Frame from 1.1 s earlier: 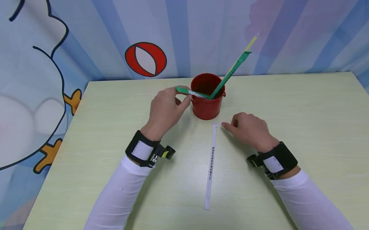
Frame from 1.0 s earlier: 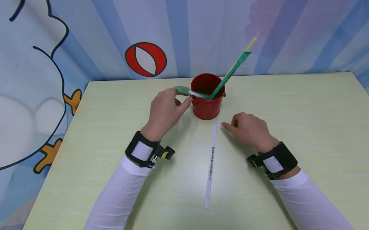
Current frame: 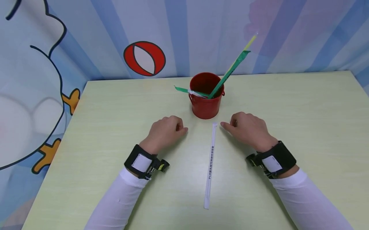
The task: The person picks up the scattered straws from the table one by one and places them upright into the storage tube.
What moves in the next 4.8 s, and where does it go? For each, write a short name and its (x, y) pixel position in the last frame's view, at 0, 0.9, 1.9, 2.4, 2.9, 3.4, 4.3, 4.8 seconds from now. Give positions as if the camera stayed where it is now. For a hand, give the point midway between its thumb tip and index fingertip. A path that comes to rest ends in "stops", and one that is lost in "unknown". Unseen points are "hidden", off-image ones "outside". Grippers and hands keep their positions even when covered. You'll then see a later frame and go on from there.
white paper-wrapped straw: (210, 165) (210, 165) (217, 163) (221, 158) (225, 152) (224, 141) (239, 95) (266, 56)
right hand: (225, 128) (210, 143) (212, 143) (216, 138) (224, 134) (222, 128) (236, 92) (257, 63)

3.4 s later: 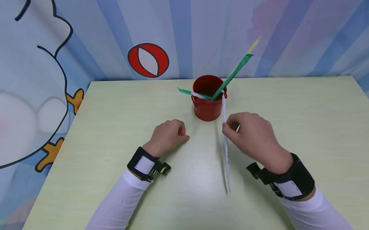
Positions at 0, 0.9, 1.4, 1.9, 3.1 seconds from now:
white paper-wrapped straw: (226, 143) (242, 97) (270, 59) (259, 51) (228, 84)
right hand: (224, 129) (239, 94) (261, 66) (250, 60) (221, 93)

